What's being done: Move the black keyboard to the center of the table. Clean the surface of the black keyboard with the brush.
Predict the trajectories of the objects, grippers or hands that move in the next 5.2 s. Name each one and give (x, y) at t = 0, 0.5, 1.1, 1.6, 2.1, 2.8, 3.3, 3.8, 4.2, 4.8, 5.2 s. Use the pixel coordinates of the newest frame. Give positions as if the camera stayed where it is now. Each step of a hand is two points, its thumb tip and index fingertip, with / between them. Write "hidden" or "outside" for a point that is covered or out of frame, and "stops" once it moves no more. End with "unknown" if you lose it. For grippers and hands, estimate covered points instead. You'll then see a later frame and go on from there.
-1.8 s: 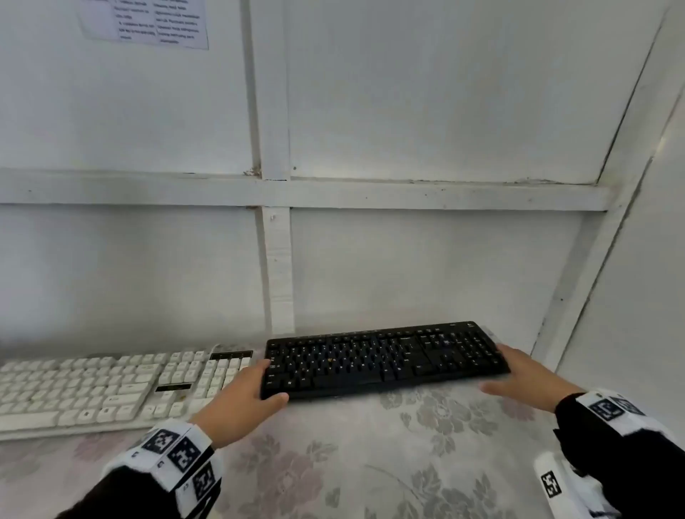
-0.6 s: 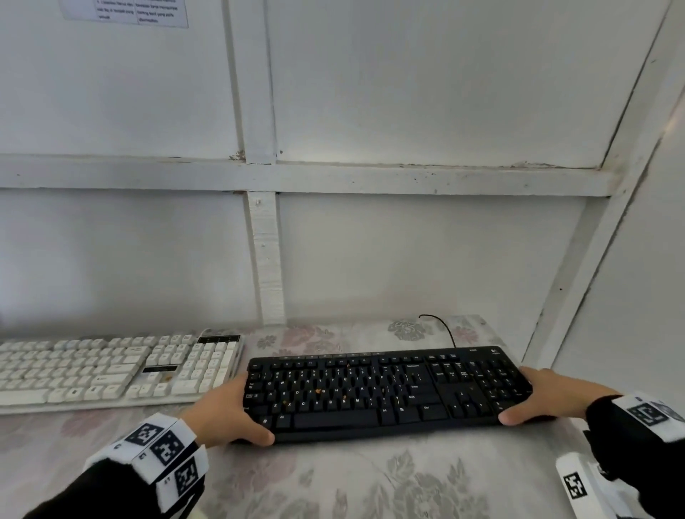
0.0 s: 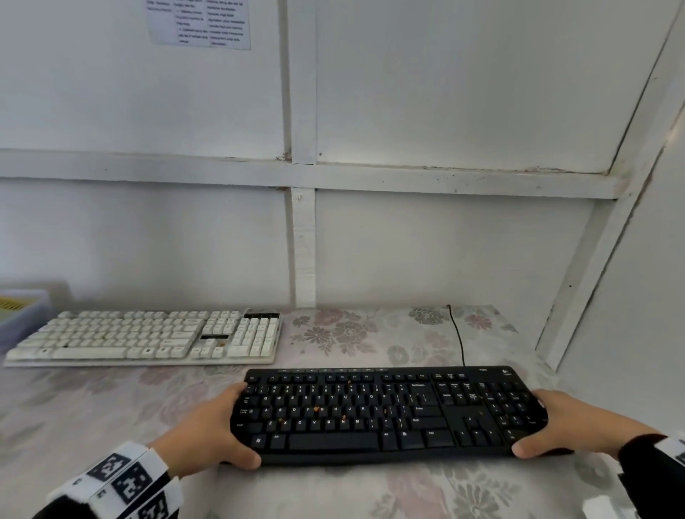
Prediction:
black keyboard: (385, 414) (304, 426) (220, 432) (212, 433) (203, 432) stops
translucent plastic container: (19, 318) (19, 318) (19, 318) (19, 318) (19, 318) (19, 318) (18, 341) outside outside outside outside
green brush with yellow bristles: (11, 306) (11, 306) (11, 306) (11, 306) (11, 306) (11, 306) (11, 316) outside outside outside outside
left hand: (257, 472)/(258, 386) (144, 498)/(165, 412) (20, 507)/(77, 416) (16, 507)/(65, 417) (26, 489)/(62, 410) outside outside outside outside outside outside
right hand: (515, 450)/(511, 415) (432, 472)/(432, 434) (335, 477)/(357, 440) (324, 479)/(348, 442) (275, 452)/(312, 404) outside outside outside outside outside outside

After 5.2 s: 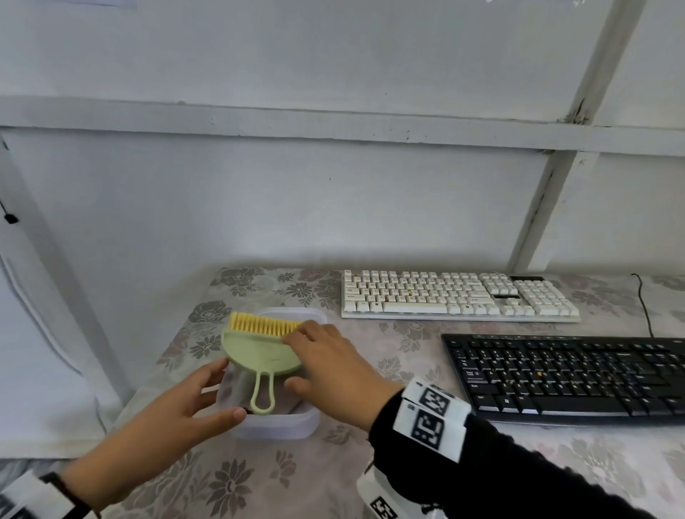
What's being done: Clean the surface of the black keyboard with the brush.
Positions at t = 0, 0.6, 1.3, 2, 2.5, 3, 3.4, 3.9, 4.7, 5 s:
black keyboard: (599, 378) (599, 378) (599, 378) (607, 380) (612, 378) (611, 377) (607, 375) (616, 375) (612, 374) (610, 374)
translucent plastic container: (274, 383) (276, 385) (336, 341) stops
green brush with yellow bristles: (261, 349) (277, 313) outside outside outside outside outside outside outside outside
left hand: (251, 416)/(247, 355) (254, 413)/(242, 334) (559, 375)/(487, 301) (543, 432)/(482, 367) (553, 443)/(477, 352) (555, 446)/(467, 337) (551, 442)/(467, 329) (555, 442)/(471, 324) unknown
right hand: (288, 377)/(284, 336) (290, 328)/(267, 297) outside outside outside outside outside outside outside outside

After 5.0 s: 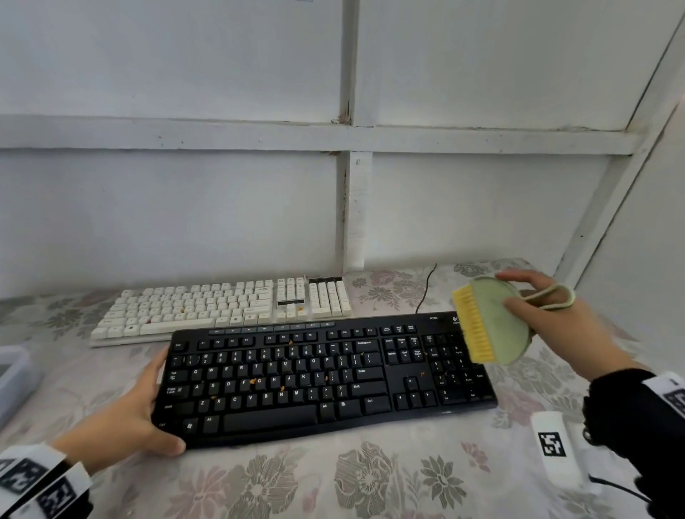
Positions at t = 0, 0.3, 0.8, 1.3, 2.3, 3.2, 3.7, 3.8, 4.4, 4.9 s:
green brush with yellow bristles: (495, 320) (504, 357) (492, 340) (484, 326) (490, 366) (477, 385) (471, 387) (478, 381) (458, 341) (452, 338)
right hand: (506, 301)/(493, 281) (506, 327)/(490, 311) (501, 315)/(486, 298) (493, 302)/(477, 282) (492, 334)/(473, 320) (474, 353)/(456, 341) (471, 358)/(452, 342) (478, 347)/(459, 331) (464, 313)/(448, 296) (461, 311)/(446, 293)

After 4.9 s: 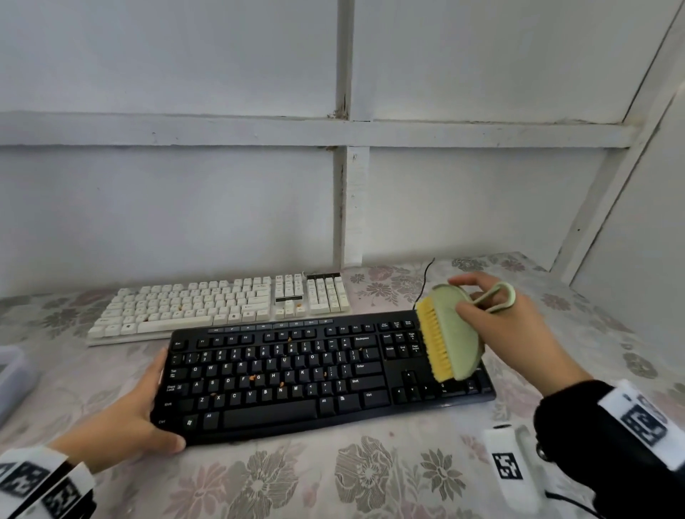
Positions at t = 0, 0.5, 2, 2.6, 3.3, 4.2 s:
green brush with yellow bristles: (451, 332) (451, 351) (430, 348) (421, 353) (425, 356) (405, 367)
right hand: (460, 305)/(444, 286) (457, 320)/(442, 304) (435, 316)/(421, 305) (425, 320)/(412, 310) (423, 317)/(413, 309) (404, 326)/(396, 320)

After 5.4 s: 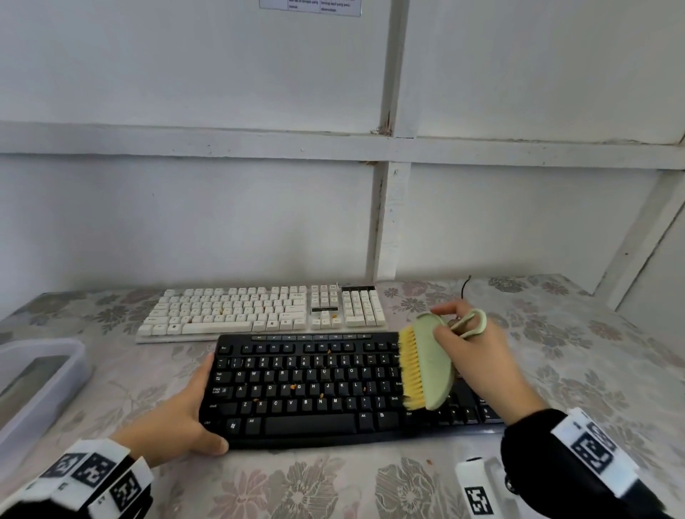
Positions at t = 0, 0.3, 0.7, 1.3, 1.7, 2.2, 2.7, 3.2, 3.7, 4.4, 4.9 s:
green brush with yellow bristles: (428, 361) (437, 383) (437, 405) (432, 379) (412, 386) (410, 396) (418, 413) (400, 401) (402, 411) (387, 359) (384, 357)
right hand: (437, 326)/(427, 315) (441, 341)/(429, 332) (436, 357)/(425, 350) (433, 334)/(425, 329) (412, 354)/(407, 344) (404, 355)/(402, 346) (409, 363)/(406, 356) (394, 357)/(392, 351) (395, 357)/(389, 351) (390, 328)/(382, 310) (390, 328)/(382, 313)

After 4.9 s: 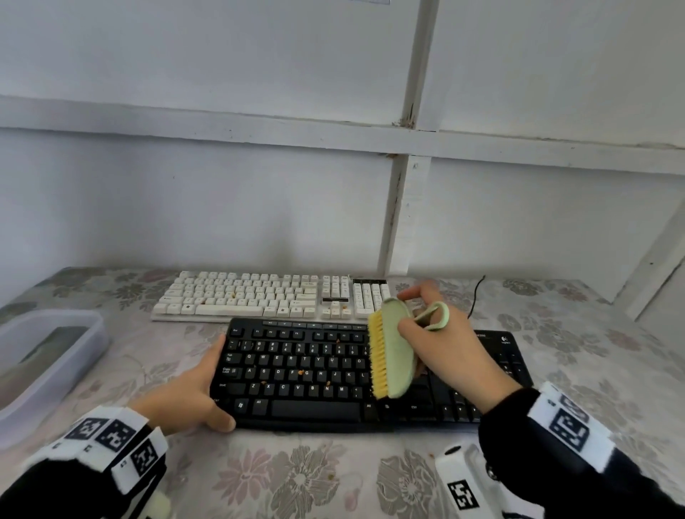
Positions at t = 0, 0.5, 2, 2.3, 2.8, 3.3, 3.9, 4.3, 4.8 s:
green brush with yellow bristles: (394, 349) (390, 358) (373, 360) (373, 409) (353, 390) (356, 400) (359, 392) (357, 334) (341, 355)
right hand: (401, 320)/(394, 304) (395, 326)/(391, 311) (377, 328)/(372, 313) (369, 353)/(363, 346) (354, 347)/(352, 339) (357, 359)/(350, 348) (361, 356)/(353, 345) (368, 306)/(361, 291) (351, 321)/(344, 308)

